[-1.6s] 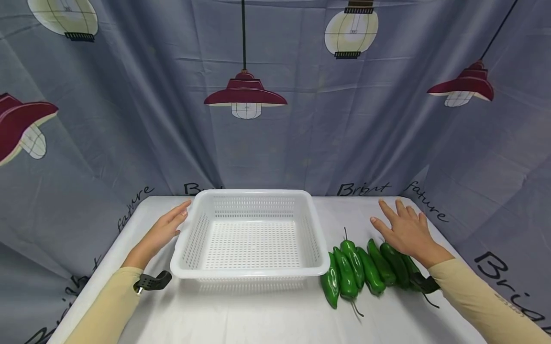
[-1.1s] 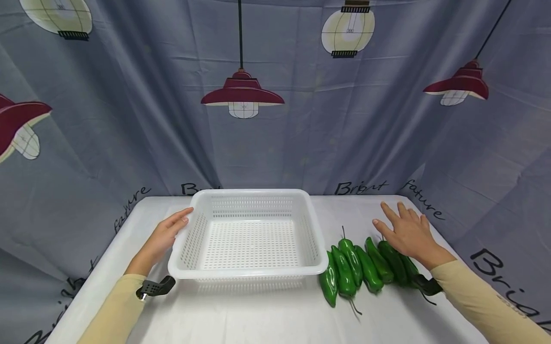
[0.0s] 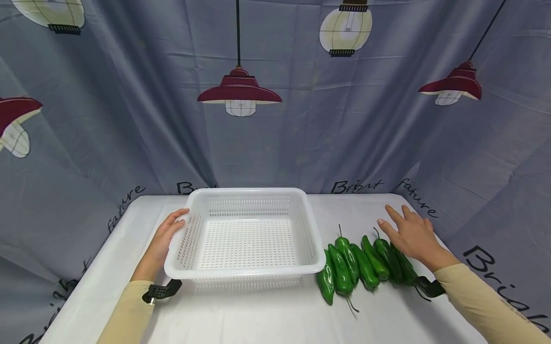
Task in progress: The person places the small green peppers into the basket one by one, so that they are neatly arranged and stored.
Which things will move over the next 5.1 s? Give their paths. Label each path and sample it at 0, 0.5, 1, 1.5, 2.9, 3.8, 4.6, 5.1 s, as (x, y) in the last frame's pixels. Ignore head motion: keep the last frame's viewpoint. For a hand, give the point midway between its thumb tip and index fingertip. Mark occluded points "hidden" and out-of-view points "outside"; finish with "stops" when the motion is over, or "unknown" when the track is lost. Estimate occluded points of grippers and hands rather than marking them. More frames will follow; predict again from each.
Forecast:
small green pepper: (405, 266) (405, 266) (405, 266) (405, 266) (403, 261) (403, 261) (406, 261) (408, 255)
right hand: (390, 215) (398, 219) (408, 229) (409, 236) (407, 253) (406, 252) (411, 253) (412, 248)

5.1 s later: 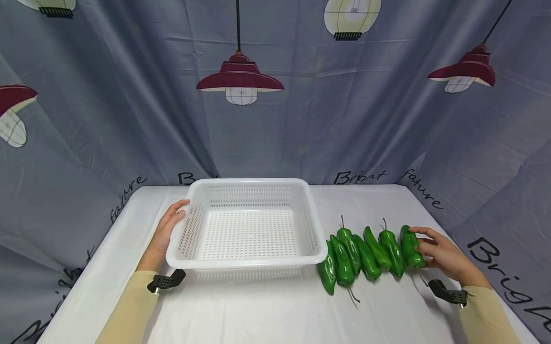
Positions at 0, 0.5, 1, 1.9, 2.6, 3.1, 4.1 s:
small green pepper: (412, 247) (397, 235) (372, 222) (330, 203) (288, 199) (262, 210) (240, 218)
right hand: (416, 240) (406, 225) (382, 212) (337, 192) (294, 187) (266, 199) (243, 208)

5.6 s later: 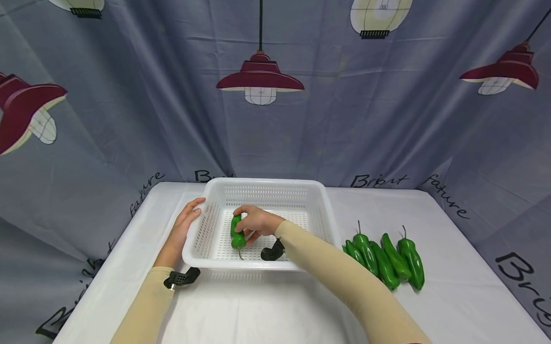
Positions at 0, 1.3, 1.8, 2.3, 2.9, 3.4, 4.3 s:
small green pepper: (237, 232) (226, 230) (225, 231) (230, 229) (238, 228) stops
right hand: (239, 224) (231, 222) (229, 221) (236, 215) (268, 210) (309, 203) (392, 219)

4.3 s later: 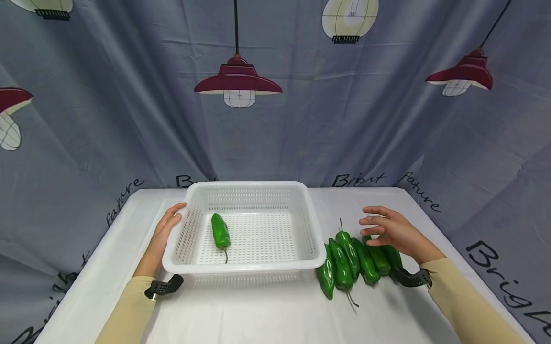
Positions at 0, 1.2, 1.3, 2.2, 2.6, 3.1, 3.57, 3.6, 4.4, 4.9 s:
small green pepper: (393, 260) (393, 260) (393, 260) (391, 257) (391, 256) (390, 254) (389, 252) (389, 252) (387, 238) (370, 227)
right hand: (371, 214) (408, 238) (406, 240) (398, 244) (394, 245) (392, 242) (392, 239) (393, 239) (393, 228) (375, 215)

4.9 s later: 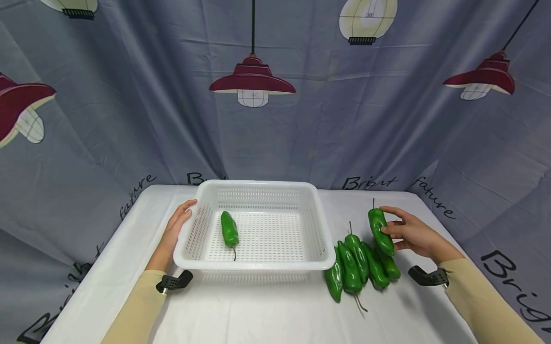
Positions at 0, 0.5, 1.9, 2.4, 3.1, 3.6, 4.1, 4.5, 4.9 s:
small green pepper: (381, 231) (359, 218) (278, 210) (257, 215) (247, 224) (237, 234) (227, 237) stops
right hand: (386, 219) (365, 205) (282, 199) (260, 205) (249, 216) (246, 219) (233, 224) (233, 224) (241, 216)

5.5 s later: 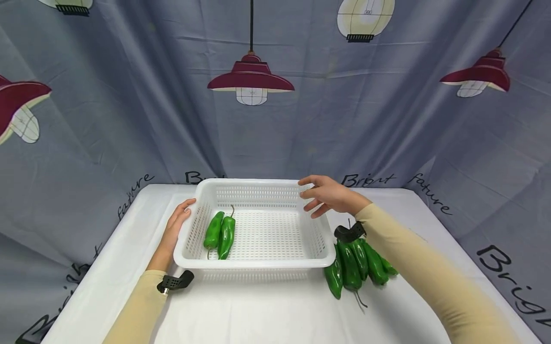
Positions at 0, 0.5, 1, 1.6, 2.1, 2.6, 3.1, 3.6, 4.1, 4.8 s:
small green pepper: (387, 267) (387, 267) (387, 267) (387, 267) (387, 267) (385, 253) (383, 252) (381, 253) (379, 254) (378, 250)
right hand: (304, 190) (374, 200) (401, 224) (402, 237) (395, 245) (392, 244) (388, 242) (386, 242) (388, 245) (379, 244)

